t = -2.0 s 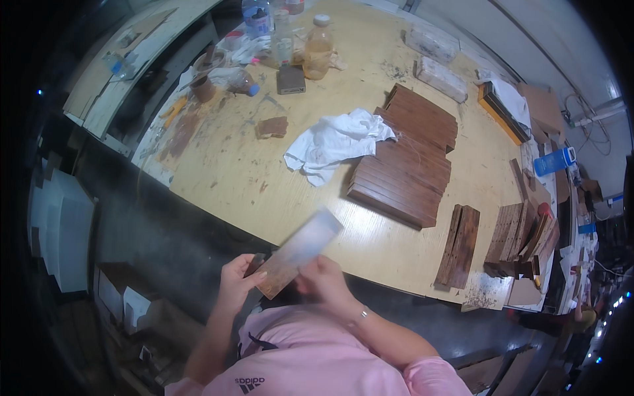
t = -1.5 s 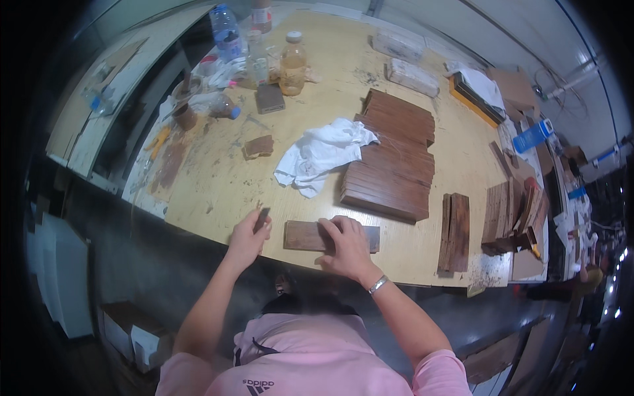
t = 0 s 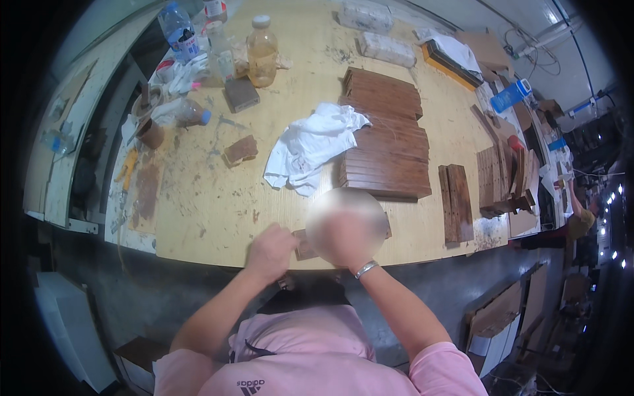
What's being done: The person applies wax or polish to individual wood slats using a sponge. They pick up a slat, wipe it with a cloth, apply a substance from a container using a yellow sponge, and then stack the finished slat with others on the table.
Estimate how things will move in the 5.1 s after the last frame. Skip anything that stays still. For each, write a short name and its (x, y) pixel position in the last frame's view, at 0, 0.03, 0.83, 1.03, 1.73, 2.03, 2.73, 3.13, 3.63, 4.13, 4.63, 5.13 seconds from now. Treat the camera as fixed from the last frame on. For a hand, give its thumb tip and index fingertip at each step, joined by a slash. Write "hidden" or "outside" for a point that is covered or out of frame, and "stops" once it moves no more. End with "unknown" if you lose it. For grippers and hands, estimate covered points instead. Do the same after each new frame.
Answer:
brown wood slat: (342, 236) (342, 236) (341, 236) (340, 236) (339, 234) (339, 233) (346, 230) (312, 274) (305, 191) (358, 154) (378, 131) (412, 143)
dark metal blade: hidden hidden (301, 243) (290, 230) (254, 182) (240, 162) stops
stained yellow sponge: (240, 151) (240, 151) (240, 151) (240, 151) (240, 151) (240, 151) (240, 151) (240, 151) (240, 151) (242, 142) (304, 160) (328, 178)
left hand: (291, 246)/(293, 247) (292, 251)/(295, 253) (296, 247)/(294, 247) (298, 269)/(297, 269) (269, 241)/(268, 239) (294, 240)/(290, 221) (321, 261)/(311, 240) (294, 299)/(282, 269) (283, 253)/(270, 218) (242, 166)/(234, 144) (279, 168)/(281, 152) (302, 194)/(315, 185)
right hand: (323, 232)/(329, 225) (323, 231)/(329, 225) (322, 227)/(328, 226) (323, 226)/(329, 225) (324, 223)/(330, 223) (319, 234)/(327, 220) (318, 232)/(323, 222) (339, 286)/(346, 284) (299, 221)/(279, 206) (355, 165)/(335, 149) (375, 132)/(363, 121) (409, 144)/(399, 132)

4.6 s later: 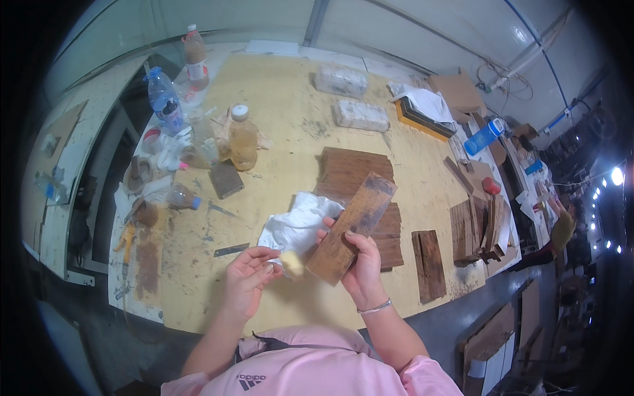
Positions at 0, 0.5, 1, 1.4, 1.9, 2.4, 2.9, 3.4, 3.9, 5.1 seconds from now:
brown wood slat: (352, 228) (382, 235) (391, 241) (393, 239) (392, 239) (389, 238) (376, 233) (387, 244) (384, 245) (418, 239)
stained yellow sponge: (290, 263) (311, 267) (315, 274) (320, 281) (332, 281) (334, 284) (324, 279) (308, 260) (306, 263) hidden
left hand: (270, 267)/(270, 250) (290, 278)/(300, 271) (305, 278)/(316, 271) (314, 293)/(316, 271) (331, 294)/(325, 271) (316, 293)/(328, 275) (303, 286)/(312, 270) (300, 268)/(300, 251) (305, 271)/(301, 252) (370, 283)/(388, 257)
right hand: (349, 232)/(339, 217) (379, 238)/(371, 224) (387, 245)/(380, 228) (389, 241)/(387, 223) (397, 235)/(392, 215) (392, 236)/(383, 217) (373, 229)/(361, 224) (386, 240)/(372, 233) (391, 243)/(378, 232) (412, 245)/(400, 237)

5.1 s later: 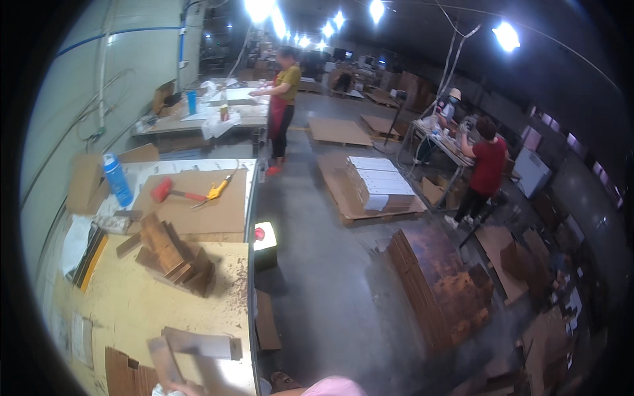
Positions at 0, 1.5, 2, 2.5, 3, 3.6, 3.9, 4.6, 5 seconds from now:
brown wood slat: (166, 364) (185, 310) (182, 313) (183, 314) (177, 317) (195, 306) (194, 305) (205, 310) (211, 340)
left hand: outside (202, 379)/(175, 363) (205, 381)/(176, 365) (206, 384)/(178, 369) (203, 384)/(180, 368) outside/(206, 389) (218, 385)/(205, 370) (226, 384)/(205, 367) outside/(201, 391)
right hand: (169, 379)/(165, 382) (184, 330)/(180, 331) (182, 337)/(176, 334) (185, 340)/(178, 334) (183, 340)/(180, 340) (192, 320)/(186, 319) (193, 324)/(192, 325) (209, 328)/(203, 324) (210, 364)/(204, 356)

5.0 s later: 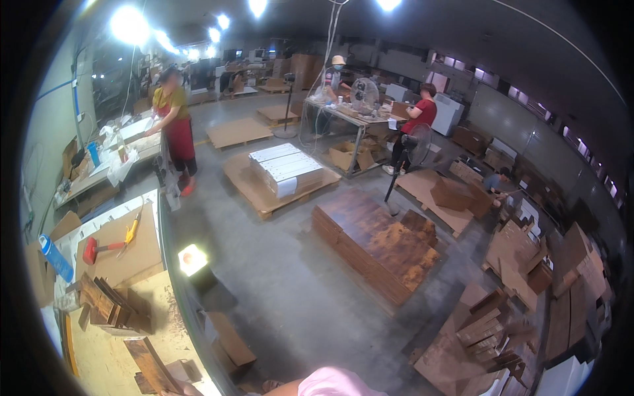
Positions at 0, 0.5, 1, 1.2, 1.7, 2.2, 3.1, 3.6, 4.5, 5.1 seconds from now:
brown wood slat: (155, 369) (190, 363) (205, 360) (197, 371) (186, 393) outside hidden hidden hidden hidden
left hand: outside outside outside/(224, 391) outside/(228, 392) outside outside unknown
right hand: (162, 389)/(159, 387) (191, 388)/(185, 390) (195, 391)/(187, 391) (196, 395)/outside outside outside unknown

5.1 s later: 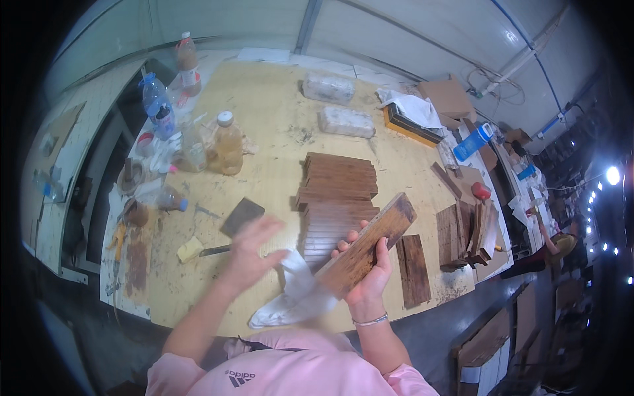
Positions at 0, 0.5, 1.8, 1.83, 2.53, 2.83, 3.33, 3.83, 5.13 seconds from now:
brown wood slat: (366, 247) (371, 249) (434, 292) (434, 291) (417, 287) (387, 296) (314, 269) (281, 254) (297, 241)
left hand: (283, 256)/(282, 231) (309, 280)/(316, 274) (353, 306)/(354, 297) (353, 305)/(354, 297) (329, 307)/(334, 300) (323, 315)/(329, 311) (261, 304)/(271, 298) (241, 292)/(249, 287) (125, 234)/(126, 232)
right hand: (387, 238)/(364, 224) (384, 244)/(363, 228) (425, 299)/(416, 291) (424, 298)/(416, 291) (412, 296)/(397, 287) (392, 298)/(382, 280) (311, 268)/(305, 253) (278, 250)/(272, 239) (296, 238)/(289, 228)

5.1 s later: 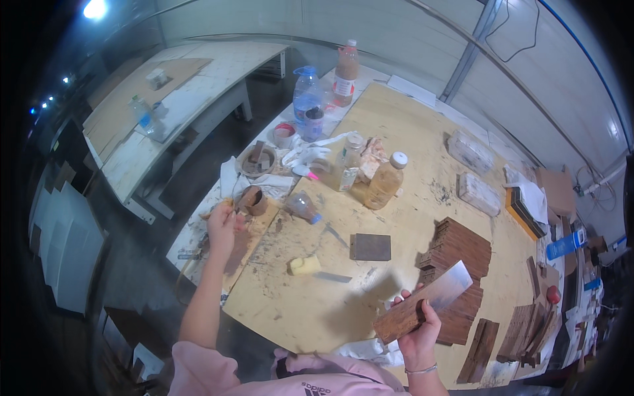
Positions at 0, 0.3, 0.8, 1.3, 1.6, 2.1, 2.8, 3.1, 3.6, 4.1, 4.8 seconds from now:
brown wood slat: (423, 302) (436, 296) (460, 316) (462, 322) (462, 321) (462, 321) (461, 322) (459, 322) stops
brown-coated putty scraper: (238, 201) (309, 249) (390, 316) (409, 321) (412, 321) (413, 318) (411, 321) stops
left hand: (233, 213)/(236, 212) (283, 253)/(291, 247) (352, 304)/(358, 295) (364, 305)/(365, 304) (367, 304)/(369, 304) (367, 304)/(368, 304) (364, 309)/(365, 307) stops
right hand: (426, 300)/(419, 286) (436, 295)/(438, 277) (458, 314)/(465, 296) (464, 318)/(469, 302) (464, 319)/(469, 302) (464, 318)/(469, 301) (463, 319)/(468, 303) (462, 319)/(466, 303) (461, 319)/(464, 304) stops

